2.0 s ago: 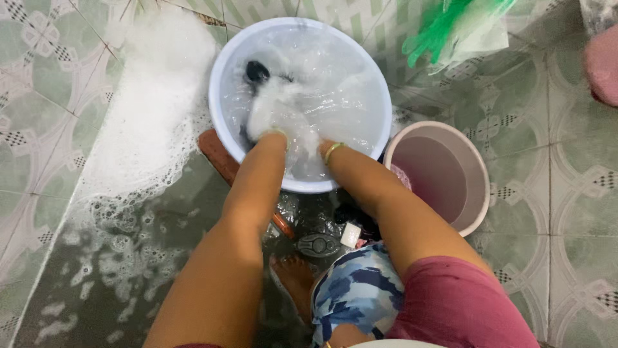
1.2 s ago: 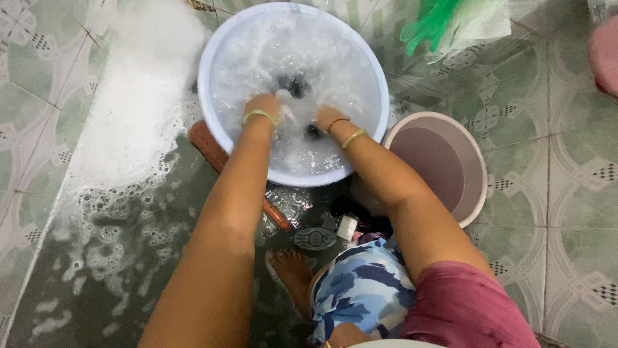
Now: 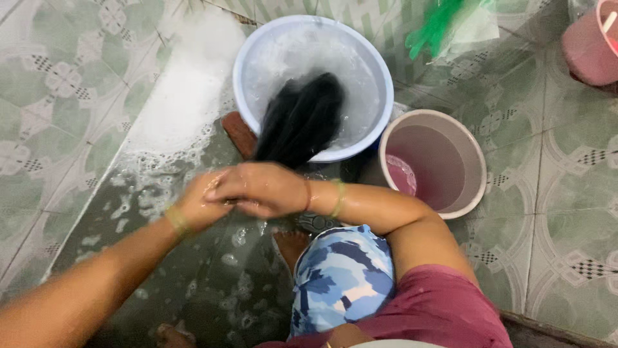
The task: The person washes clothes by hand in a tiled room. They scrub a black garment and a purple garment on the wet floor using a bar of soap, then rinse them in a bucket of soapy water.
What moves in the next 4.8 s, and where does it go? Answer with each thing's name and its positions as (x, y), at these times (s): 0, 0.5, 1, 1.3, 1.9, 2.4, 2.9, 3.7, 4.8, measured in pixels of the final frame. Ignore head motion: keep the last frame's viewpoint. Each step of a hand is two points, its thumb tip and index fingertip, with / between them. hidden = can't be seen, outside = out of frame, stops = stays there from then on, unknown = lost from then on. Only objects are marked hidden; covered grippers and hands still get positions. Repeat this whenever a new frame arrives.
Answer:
large black garment: (297, 121) (159, 214) (132, 190) (131, 219) (64, 227) (99, 263) (17, 262) (117, 333) (76, 235)
left hand: (240, 204)/(243, 182) (25, 322)/(22, 308) (107, 262)/(46, 235) (200, 265)/(153, 215) (43, 293)/(46, 261) outside/(22, 341) outside (117, 251)/(135, 253) outside
right hand: (242, 206)/(220, 188) (237, 153)/(224, 136) (98, 106)/(93, 86) (27, 200)/(23, 177) (137, 184)/(109, 146) (119, 224)/(117, 238) (14, 204)/(12, 196) outside (100, 175)/(105, 186)

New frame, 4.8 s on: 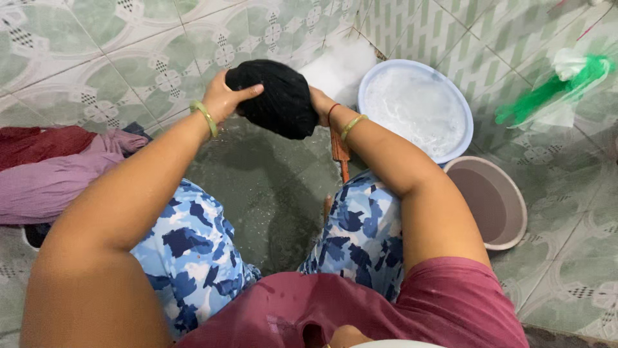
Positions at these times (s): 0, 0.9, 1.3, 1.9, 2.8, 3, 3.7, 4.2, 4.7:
large black garment: (275, 97) (17, 141) (3, 156) (3, 156) hidden hidden hidden hidden hidden
left hand: (259, 85)/(246, 76) outside (62, 175)/(60, 155) (196, 135)/(188, 114) (274, 126)/(268, 110) (285, 138)/(286, 123) (313, 145)/(316, 136) (316, 131)/(318, 115) (343, 174)/(345, 167)
right hand: (299, 80)/(286, 92) (291, 121)/(301, 102) (293, 128)/(299, 105) (336, 143)/(339, 121) (340, 148)/(336, 131) (344, 156)/(341, 139) (393, 207)/(402, 202) (434, 220)/(442, 217) (401, 212)/(406, 201)

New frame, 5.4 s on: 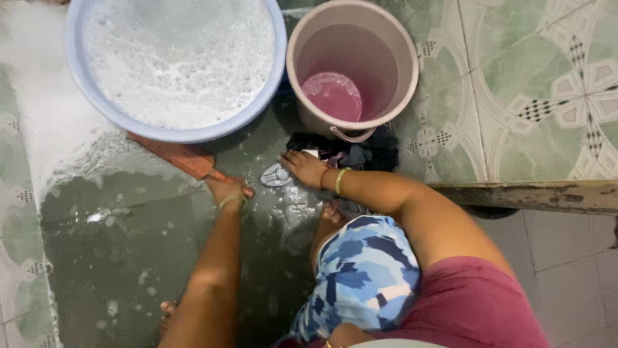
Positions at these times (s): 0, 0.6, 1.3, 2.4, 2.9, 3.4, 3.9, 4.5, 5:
dark grey underwear: (372, 153) (372, 153) (372, 153) (372, 153) (379, 148) (386, 178) outside outside outside
orange wooden washing paddle: (188, 162) (269, 201) (326, 44) (329, 56) stops
white soap bar: (311, 154) (310, 160) (315, 156) (305, 164) (342, 159) (411, 150) (264, 310) (259, 271) (261, 245)
left hand: (239, 180)/(215, 179) (259, 269)/(246, 246) (329, 109)/(312, 81) (240, 249)/(237, 216) (257, 254)/(247, 213) (259, 234)/(244, 210) (192, 300)/(182, 261) outside/(62, 340) (26, 325)/(20, 321)
right hand: (295, 172)/(280, 158) (319, 195)/(308, 175) (327, 193)/(310, 168) (312, 168)/(304, 153) (353, 168)/(355, 156) (400, 158)/(402, 137) (246, 334)/(234, 290) (250, 300)/(244, 256) (248, 274)/(257, 231)

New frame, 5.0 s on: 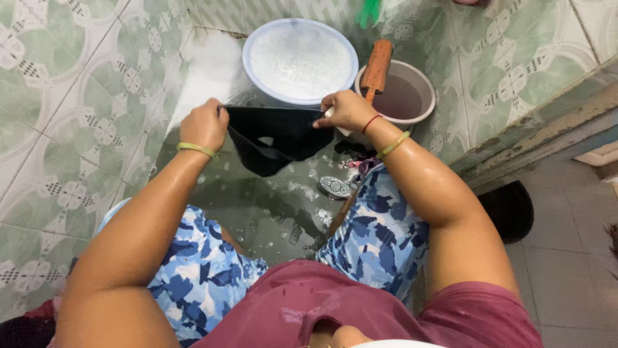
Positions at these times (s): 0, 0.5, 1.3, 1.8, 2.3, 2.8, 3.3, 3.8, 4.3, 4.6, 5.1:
dark grey underwear: (276, 135) (282, 156) (284, 160) (269, 150) (260, 153) (267, 177) (263, 147) (265, 159) (260, 158) (260, 158) (256, 163)
white soap bar: (330, 113) (331, 121) (333, 135) (337, 113) (322, 142) (328, 146) (301, 157) (280, 166) (263, 173) (263, 173) (279, 144)
left hand: (224, 111)/(221, 110) (248, 118)/(255, 102) (251, 135)/(245, 133) (220, 132)/(208, 130) (222, 145)/(212, 139) (225, 160)/(214, 145) (218, 140)/(208, 133) (267, 207)/(260, 198) (270, 218)/(259, 203) (269, 217)/(260, 205) (270, 222)/(261, 208)
right hand: (318, 128)/(327, 115) (311, 131)/(314, 126) (302, 133)/(308, 134) (319, 126)/(325, 119) (326, 156)/(315, 142) (323, 158)/(317, 145) (303, 117)/(303, 114) (307, 181)/(310, 176) (300, 101)/(303, 89) (286, 111)/(288, 112) (269, 154)/(271, 155)

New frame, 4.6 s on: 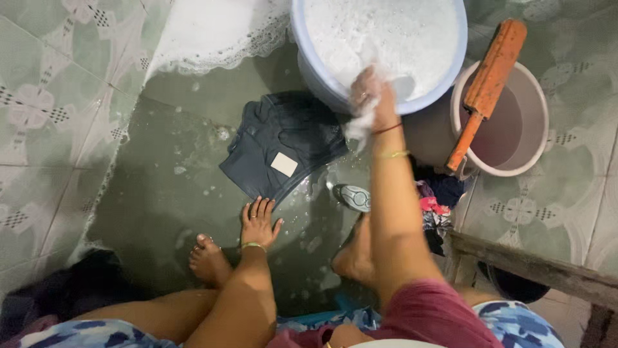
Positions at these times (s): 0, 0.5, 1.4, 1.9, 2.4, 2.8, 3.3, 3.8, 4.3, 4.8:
white soap bar: (284, 164) (312, 117) (254, 165) (266, 181) (311, 135) (332, 138) (301, 142) (271, 192) (270, 145) (275, 108)
right hand: (344, 89)/(345, 86) (295, 128)/(296, 126) (260, 153)/(261, 142) (273, 176)/(268, 165) (304, 150)/(306, 138) (317, 147)/(325, 135) (299, 151)/(303, 142) (281, 170)/(279, 153) (274, 146)/(276, 129) (265, 127)/(266, 119)

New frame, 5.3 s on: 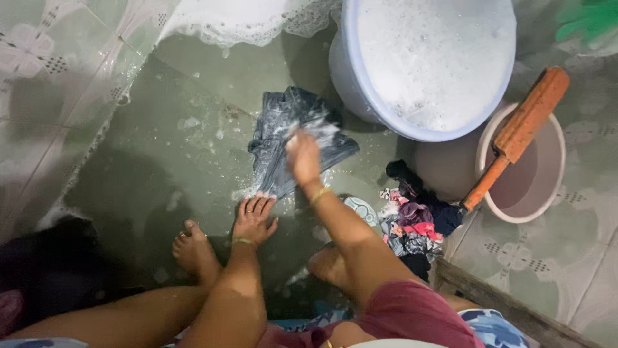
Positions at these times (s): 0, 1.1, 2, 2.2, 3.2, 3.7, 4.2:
dark grey underwear: (293, 138) (297, 148) (274, 136) (275, 153) (284, 142) (281, 141) (281, 152)
white soap bar: (293, 143) hidden (401, 198) stops
grey oval scrub brush: (360, 211) hidden (270, 201) (276, 137) (266, 181) (256, 202) hidden
left hand: (276, 220)/(271, 198) (275, 222)/(268, 197) (271, 244)/(277, 217) (276, 245)/(281, 212) (278, 249)/(281, 221) (279, 249)/(282, 218) (282, 219)/(264, 185)
right hand: (287, 152)/(293, 140) (370, 184)/(387, 177) (262, 186)/(249, 166) (266, 140)/(266, 142) (252, 192)/(236, 180) (245, 177)/(232, 160) (287, 134)/(297, 115)

